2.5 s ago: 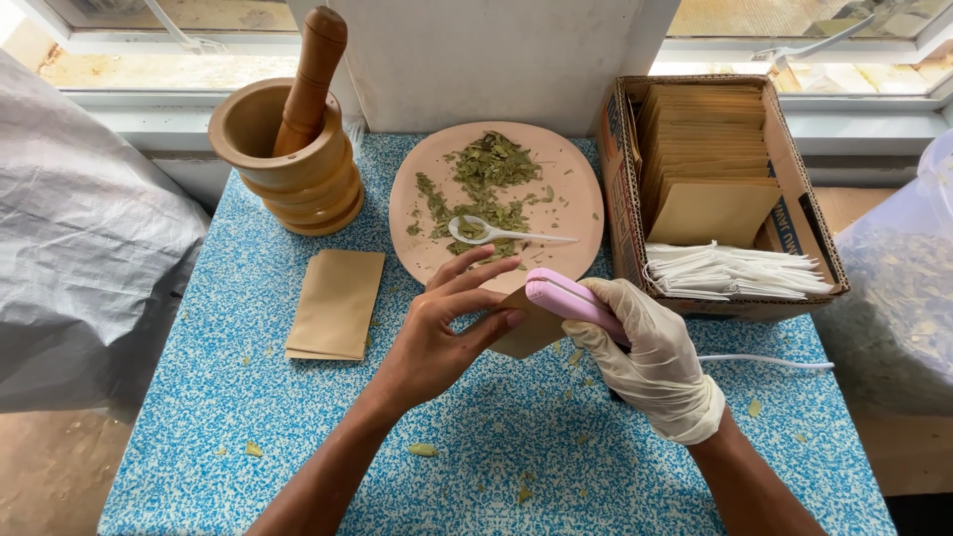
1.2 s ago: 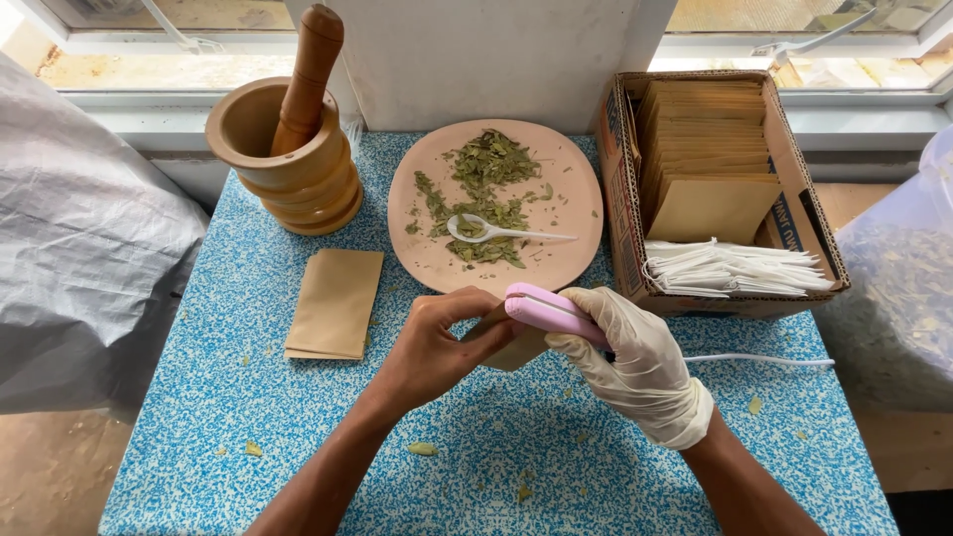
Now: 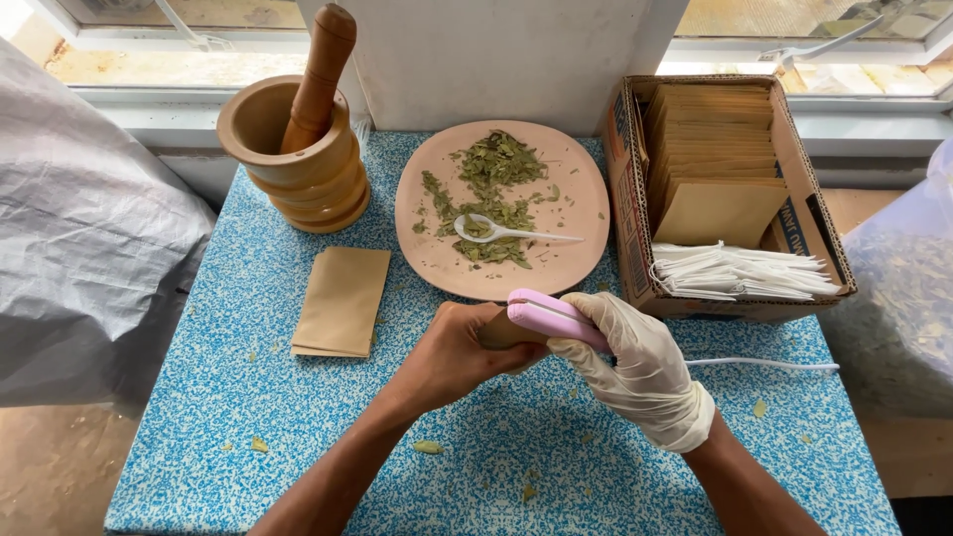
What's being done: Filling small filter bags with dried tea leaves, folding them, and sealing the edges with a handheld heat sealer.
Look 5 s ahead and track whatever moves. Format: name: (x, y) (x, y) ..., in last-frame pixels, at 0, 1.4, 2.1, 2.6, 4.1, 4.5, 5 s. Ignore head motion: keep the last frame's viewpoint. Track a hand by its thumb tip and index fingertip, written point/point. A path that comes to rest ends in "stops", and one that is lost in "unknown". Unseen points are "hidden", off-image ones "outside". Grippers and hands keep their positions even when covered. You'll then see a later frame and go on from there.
left hand: (545, 359)/(545, 344) (528, 361)/(532, 346) (526, 356)/(534, 337) (530, 339)/(537, 321) (528, 329)/(533, 316) stops

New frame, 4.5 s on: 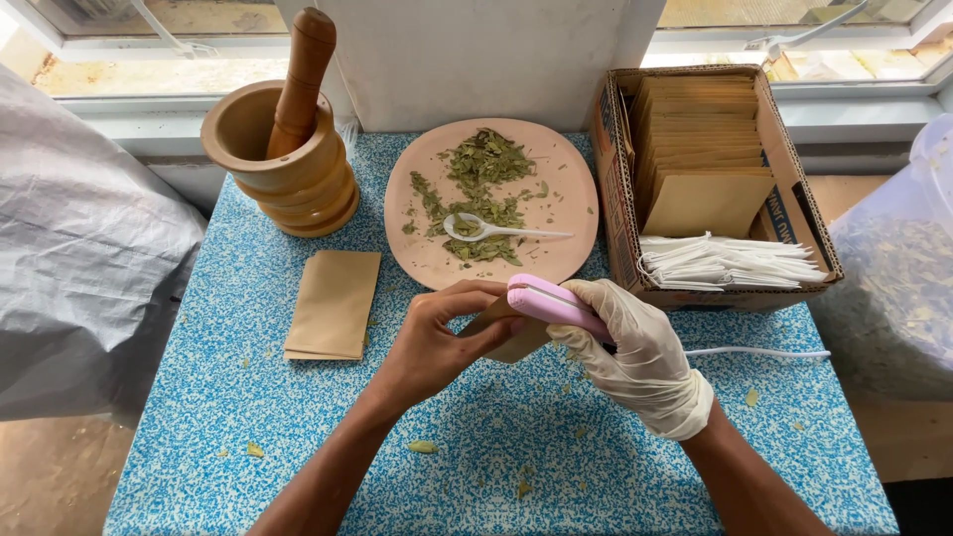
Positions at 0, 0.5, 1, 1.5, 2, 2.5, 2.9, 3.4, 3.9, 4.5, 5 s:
left hand: (519, 325)/(526, 310) (516, 324)/(523, 311) (517, 325)/(522, 314) (511, 319)/(521, 307) (513, 318)/(519, 309) (522, 330)/(530, 314) (522, 335)/(531, 313) (529, 346)/(538, 315) (532, 349)/(541, 319) (534, 357)/(541, 333) (529, 346)/(535, 322)

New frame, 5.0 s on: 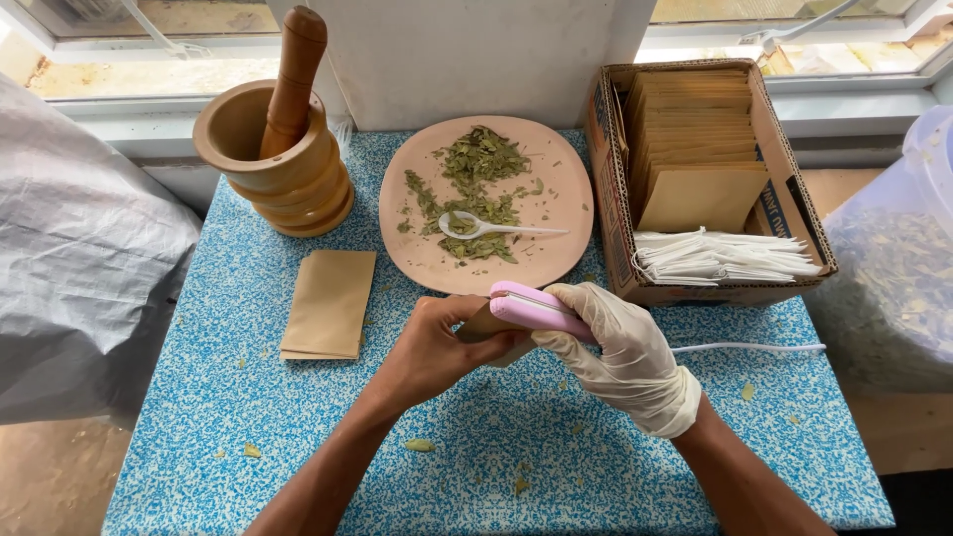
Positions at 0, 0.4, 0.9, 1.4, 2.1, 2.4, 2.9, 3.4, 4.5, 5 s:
pink handheld heat sealer: (557, 316) (558, 313) (560, 310) (561, 311) (571, 300) (618, 279) (738, 368) (735, 362) (743, 377) (743, 377)
brown paper envelope: (493, 329) (497, 325) (502, 323) (499, 327) (499, 317) (498, 300) (500, 299) (502, 300) (520, 305) (636, 211)
left hand: (524, 344)/(529, 319) (511, 329)/(517, 312) (497, 321)/(504, 306) (511, 327)/(516, 312) (500, 315)/(505, 303) (484, 297)/(488, 284) (481, 298)/(482, 277) (482, 298)/(484, 286) (512, 306)/(517, 293) (587, 214)/(587, 208)
right hand: (536, 328)/(541, 295) (536, 325)/(543, 292) (542, 322)/(547, 291) (538, 324)/(543, 292) (542, 321)/(555, 267) (586, 303)/(600, 223) (708, 410)/(676, 363) (714, 394)/(724, 324) (527, 292)/(512, 276) (666, 185)/(646, 185)

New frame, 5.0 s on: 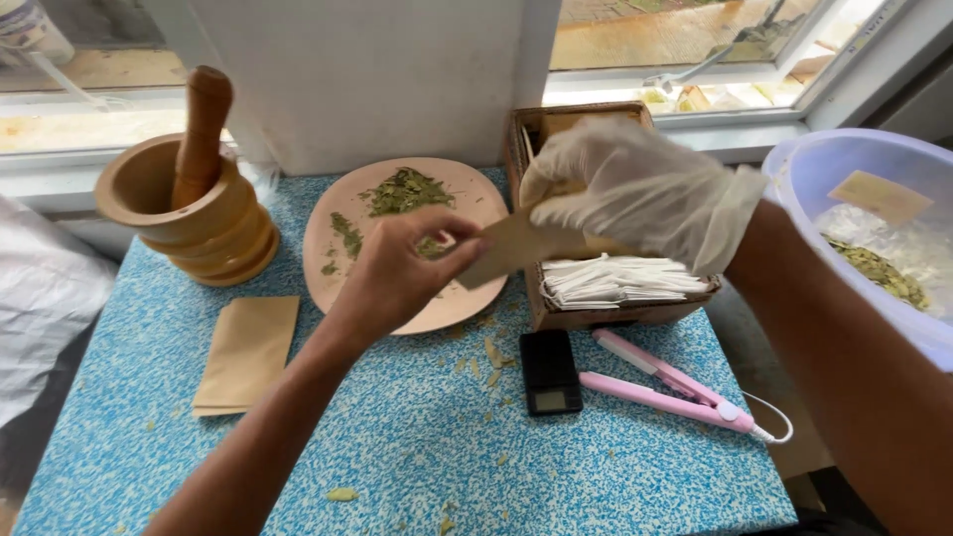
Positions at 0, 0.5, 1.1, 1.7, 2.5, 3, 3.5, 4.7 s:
brown paper envelope: (518, 244) (618, 214) (618, 225) (603, 229) stops
left hand: (480, 250)/(482, 244) (601, 192)/(606, 187) (607, 220)/(602, 214) (598, 206)/(589, 184) (531, 217)/(592, 156) (530, 212)/(592, 154) (577, 244)/(567, 229) (567, 231)/(567, 228)
right hand: (542, 220)/(528, 220) (655, 174)/(625, 178) (617, 213)/(629, 201) (632, 219)/(639, 199) (627, 232)/(631, 193) (626, 218)/(632, 197) (600, 245)/(614, 242) (598, 243)/(590, 222)

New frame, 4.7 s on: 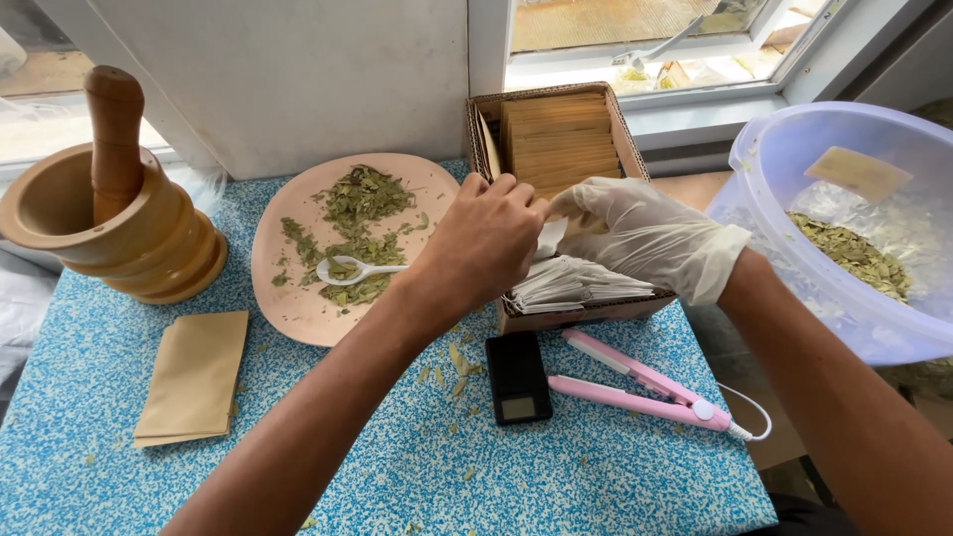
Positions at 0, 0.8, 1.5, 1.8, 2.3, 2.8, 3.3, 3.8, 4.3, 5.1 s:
white filter bag: (549, 238) (418, 310) (401, 355) (406, 358) (401, 353) (396, 349) (388, 342) (404, 362) (397, 369) (408, 359)
left hand: (529, 230)/(530, 227) (401, 302)/(397, 302) (391, 347)/(394, 347) (394, 350)/(396, 349) (395, 356)/(394, 355) (388, 353)/(389, 352) (376, 342)/(377, 344) (389, 357)/(389, 348) (386, 351)/(389, 352) (382, 347)/(393, 342)
right hand: (561, 243)/(553, 220) (436, 298)/(432, 298) (407, 344)/(406, 340) (416, 347)/(411, 346) (412, 342)/(412, 350) (405, 344)/(409, 342) (401, 345)/(409, 306) (404, 342)/(408, 336) (399, 350)/(397, 353) (418, 337)/(417, 330)

